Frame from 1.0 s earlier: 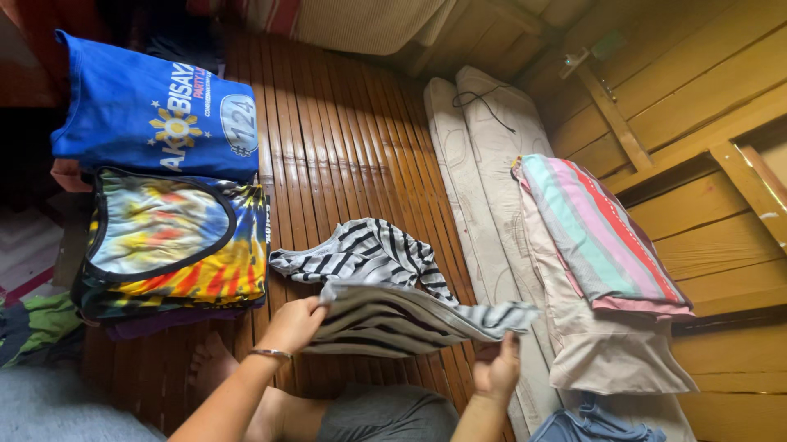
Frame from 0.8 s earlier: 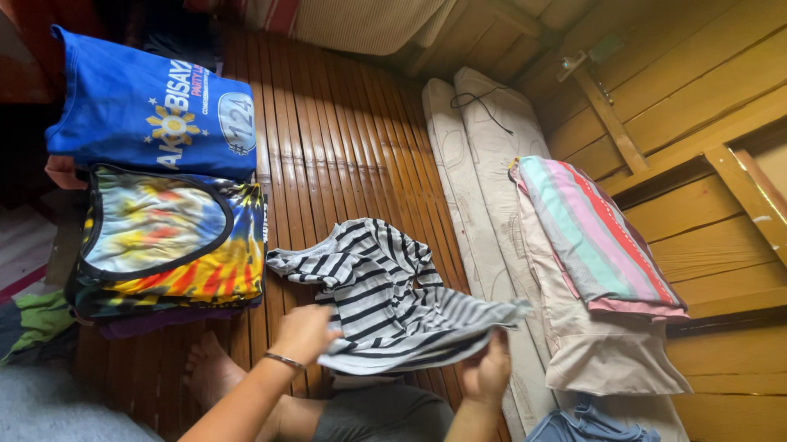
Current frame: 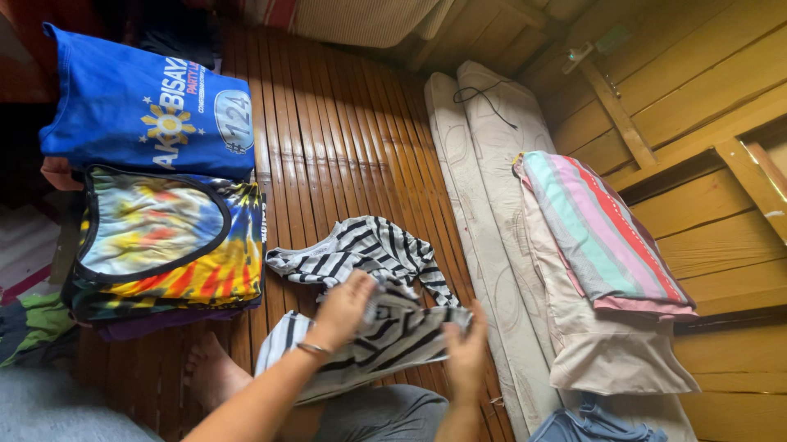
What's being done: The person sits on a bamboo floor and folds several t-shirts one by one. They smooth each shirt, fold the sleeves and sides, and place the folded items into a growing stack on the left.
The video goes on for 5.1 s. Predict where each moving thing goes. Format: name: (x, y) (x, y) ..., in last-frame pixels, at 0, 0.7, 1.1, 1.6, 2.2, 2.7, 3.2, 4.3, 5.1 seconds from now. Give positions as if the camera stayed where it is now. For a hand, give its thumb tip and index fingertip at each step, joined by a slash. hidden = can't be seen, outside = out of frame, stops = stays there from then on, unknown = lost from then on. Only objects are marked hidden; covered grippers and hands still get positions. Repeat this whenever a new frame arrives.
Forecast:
black and white striped shirt: (375, 307) (375, 329) (438, 363) (382, 339) (390, 317) (409, 357) (388, 349) (380, 336) (356, 327)
left hand: (371, 282)/(373, 288) (361, 306)/(353, 262) (328, 295)/(331, 273) (393, 286)/(408, 265) (335, 248)/(316, 219) (377, 319)/(387, 307) (399, 358)/(408, 300) (347, 293)/(355, 289) (395, 360)/(393, 328)
right hand: (445, 328)/(476, 304) (432, 341)/(425, 322) (555, 410)/(537, 362) (427, 331)/(446, 300) (514, 314)/(504, 305) (530, 341)/(503, 320) (472, 348)/(473, 327) (517, 348)/(513, 331) (417, 336)/(416, 323)

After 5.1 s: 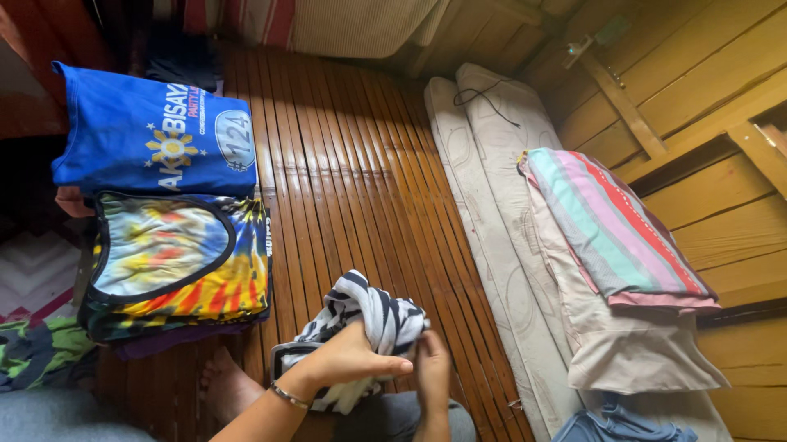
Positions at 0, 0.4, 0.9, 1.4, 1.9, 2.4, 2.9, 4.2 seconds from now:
black and white striped shirt: (363, 331) (383, 344) (362, 340) (366, 347) (359, 347) (380, 355) (366, 339) (360, 340)
left hand: (400, 362)/(398, 331) (372, 312)/(380, 317) (390, 319)/(397, 319) (395, 352)/(391, 331) (378, 331)/(380, 321) (362, 340)/(344, 311) (398, 344)/(397, 351) (398, 341)/(388, 331)
right hand: (425, 338)/(423, 324) (470, 341)/(462, 329) (411, 343)/(407, 336) (407, 345)/(399, 334) (410, 366)/(413, 341) (450, 350)/(431, 336) (444, 344)/(428, 340) (447, 353)/(448, 344)

